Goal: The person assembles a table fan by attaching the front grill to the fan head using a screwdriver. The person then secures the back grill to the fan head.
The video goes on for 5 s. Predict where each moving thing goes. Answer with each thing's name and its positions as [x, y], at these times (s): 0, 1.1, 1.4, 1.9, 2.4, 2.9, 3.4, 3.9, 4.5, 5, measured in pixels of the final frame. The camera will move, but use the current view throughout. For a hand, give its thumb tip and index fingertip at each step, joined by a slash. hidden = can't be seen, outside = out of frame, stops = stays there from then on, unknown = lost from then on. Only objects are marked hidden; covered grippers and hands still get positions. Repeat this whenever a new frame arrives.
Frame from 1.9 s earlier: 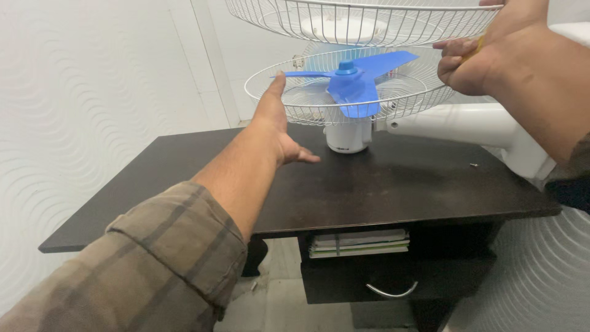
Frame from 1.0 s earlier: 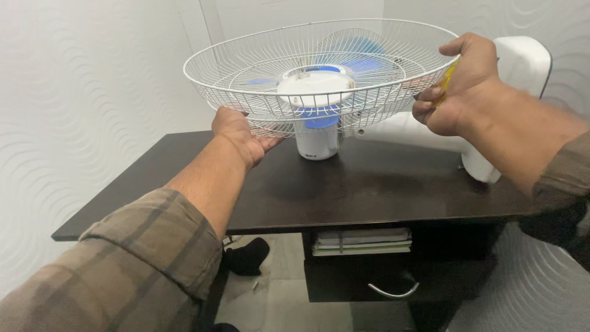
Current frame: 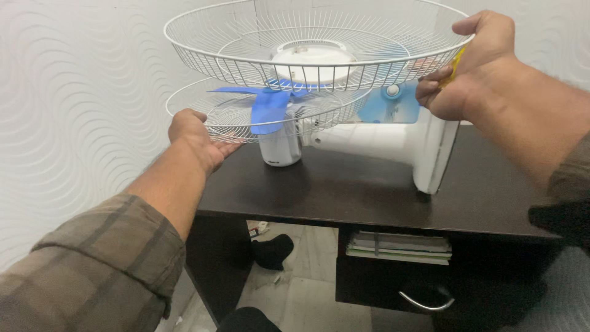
white table fan with blue blades and rear grill: [300, 135] [267, 128] [260, 129] [254, 130] [256, 131] [253, 128] [256, 125] [256, 125] [258, 125] [250, 129]
white wire front grill: [315, 48] [489, 53] [488, 68] [475, 105] [469, 127] [463, 138] [468, 140] [476, 141] [474, 140] [466, 142]
round white grill center cap: [313, 65] [513, 72] [524, 96] [523, 138] [514, 159] [504, 166] [504, 168] [508, 170] [508, 170] [498, 171]
yellow-handled screwdriver: [454, 67] hidden hidden hidden hidden hidden [567, 194] [571, 200] [568, 200] [552, 195]
left hand: [202, 115]/[217, 122] [161, 118]/[178, 124] [155, 121]/[172, 122] [151, 126]/[168, 130] [147, 114]/[174, 129] [140, 101]/[166, 121] [206, 109]/[223, 130] [399, 103]/[339, 103] [388, 119]/[353, 76] [355, 141]/[335, 87]
right hand: [459, 29]/[440, 48] outside outside/[589, 109] [576, 152]/[548, 157] [581, 171]/[560, 174] [576, 168]/[558, 173] [583, 166]/[577, 170] [587, 167]/[581, 171] [584, 167]/[579, 170] [567, 166]/[566, 167]

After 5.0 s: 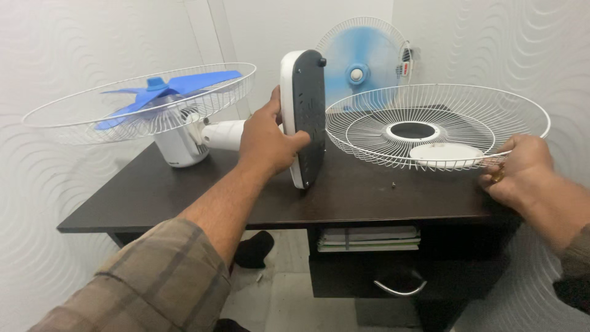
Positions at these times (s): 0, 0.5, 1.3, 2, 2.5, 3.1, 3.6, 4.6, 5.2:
white table fan with blue blades and rear grill: [196, 134] [206, 121] [197, 117] [195, 115] [202, 113] [201, 119] [197, 123] [193, 122] [189, 126]
white wire front grill: [417, 129] [402, 134] [391, 131] [391, 130] [390, 131] [390, 131] [389, 131] [381, 138] [380, 138]
round white grill center cap: [447, 155] [428, 161] [411, 160] [410, 158] [411, 159] [410, 159] [406, 159] [409, 164] [407, 164]
yellow-handled screwdriver: [495, 174] [486, 174] [478, 168] [475, 169] [473, 173] [473, 172] [473, 170] [487, 172] [487, 171]
left hand: [303, 137]/[279, 84] [248, 164]/[253, 134] [120, 179]/[127, 158] [149, 102]/[105, 72] [249, 150]/[208, 98] [193, 163]/[112, 131] [153, 169]/[73, 137] [186, 156]/[118, 115] [117, 168]/[59, 147]
right hand: [505, 145]/[505, 147] [495, 145]/[497, 149] [485, 144]/[491, 146] [482, 144]/[486, 146] [477, 146]/[481, 147] [476, 145]/[479, 146] [479, 145]/[480, 145] [488, 147]/[490, 153] [487, 147]/[487, 152]

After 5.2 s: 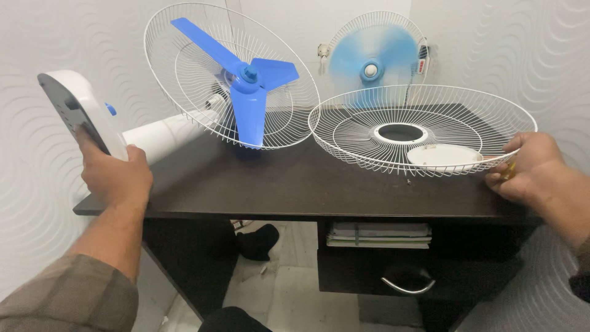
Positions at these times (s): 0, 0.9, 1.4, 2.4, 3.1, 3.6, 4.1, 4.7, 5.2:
white wire front grill: [404, 132] [409, 132] [416, 129] stops
yellow-handled screwdriver: [508, 170] [554, 148] [588, 133] [454, 135] [447, 138] [430, 159] [399, 167] [391, 158] [434, 128]
left hand: [135, 153]/[77, 128] [231, 156]/[178, 116] [347, 188]/[347, 180] [445, 211]/[413, 180] [401, 198]/[399, 175] [259, 175]/[249, 160] [217, 169]/[200, 158] [320, 145]/[308, 139] [282, 139]/[284, 151]
right hand: [509, 145]/[509, 150] [521, 147]/[521, 150] [556, 133]/[562, 146] [442, 143]/[437, 141] [439, 148]/[430, 142] [420, 167]/[425, 169] [391, 181]/[402, 192] [384, 177]/[379, 179] [414, 122]/[409, 129]

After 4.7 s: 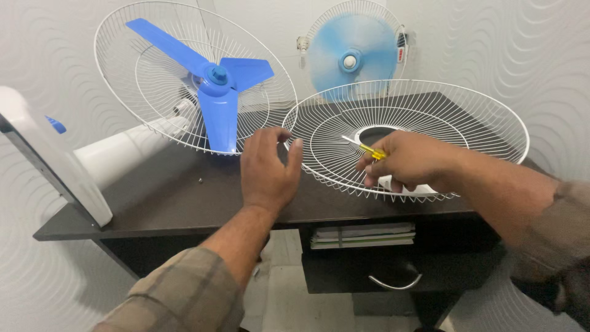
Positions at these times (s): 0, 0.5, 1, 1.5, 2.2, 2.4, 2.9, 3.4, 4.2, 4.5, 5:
white wire front grill: [384, 138] [384, 138] [384, 138] [384, 138] [384, 138] [384, 138] [388, 141] [384, 87] [361, 73] [369, 107] [361, 149]
round white grill center cap: [408, 184] [408, 184] [408, 184] [408, 184] [408, 177] [410, 178] [398, 180] [550, 43] [394, 153] [349, 161] [349, 161]
yellow-handled screwdriver: [372, 152] [412, 118] [396, 115] [397, 121] [430, 133] [430, 137] [422, 133] [436, 131] [457, 128] [474, 153] [510, 141]
left hand: [299, 143]/[286, 137] [260, 140]/[263, 151] [355, 132]/[345, 114] [375, 119]/[369, 114] [260, 167]/[274, 160] [281, 149]/[304, 180] [317, 165]/[327, 182] [290, 119]/[307, 133] [285, 112]/[302, 128] [281, 138]/[291, 155] [252, 159]/[259, 178]
right hand: [366, 172]/[362, 174] [393, 113]/[388, 121] [377, 117]/[377, 128] [376, 110]/[375, 123] [418, 167]/[444, 166] [423, 173]/[443, 160] [417, 169]/[426, 165] [535, 96]/[548, 91] [428, 144]/[430, 142] [486, 125]/[455, 127] [507, 119]/[489, 133]

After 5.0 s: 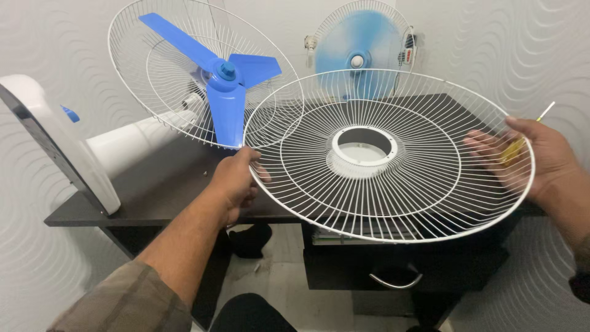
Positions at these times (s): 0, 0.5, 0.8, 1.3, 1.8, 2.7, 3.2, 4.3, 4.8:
white wire front grill: [365, 147] [352, 154] [350, 153] [351, 156] [360, 144] [369, 140] [368, 152] stops
yellow-handled screwdriver: [516, 145] [499, 143] [499, 141] [504, 139] [520, 128] [530, 138] [532, 127] stops
left hand: [257, 154]/[263, 174] [246, 155]/[252, 175] [243, 160]/[250, 179] [245, 166]/[257, 176] [224, 137]/[263, 147] [239, 123]/[286, 136] [254, 143]/[268, 160] [269, 154]/[260, 174] [257, 147]/[270, 165]
right hand: [514, 122]/[496, 136] [490, 130]/[470, 137] [484, 127]/[470, 137] [484, 129]/[471, 138] [503, 132]/[485, 141] [515, 134]/[501, 141] [511, 138]/[501, 140] [524, 121]/[513, 133] [511, 133]/[500, 139]

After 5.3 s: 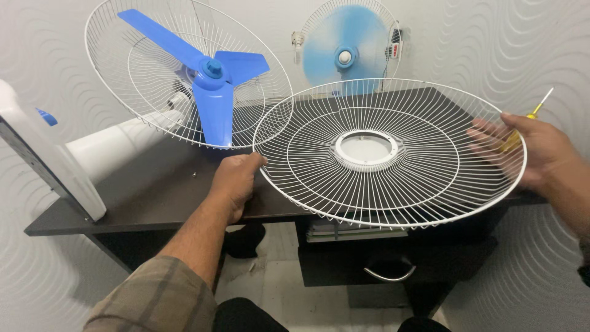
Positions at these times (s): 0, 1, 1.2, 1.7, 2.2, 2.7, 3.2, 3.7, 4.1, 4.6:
yellow-handled screwdriver: [523, 126] [522, 125] [523, 125] [540, 117] [440, 109] [388, 124] [384, 142] [415, 122] [413, 133] [415, 130]
left hand: [262, 161]/[268, 168] [270, 162]/[264, 176] [270, 161]/[262, 176] [238, 143]/[247, 159] [320, 135]/[325, 128] [327, 113]/[380, 137] [321, 107]/[355, 145] [395, 144]/[375, 150] [388, 189]/[369, 179] [357, 177]/[365, 174]
right hand: [510, 116]/[484, 124] [505, 116]/[485, 124] [505, 118]/[485, 126] [521, 104]/[509, 118] [417, 102]/[409, 116] [365, 155]/[366, 153] [359, 164]/[363, 166] [406, 137]/[409, 147] [403, 151]/[412, 155] [406, 149]/[410, 157]

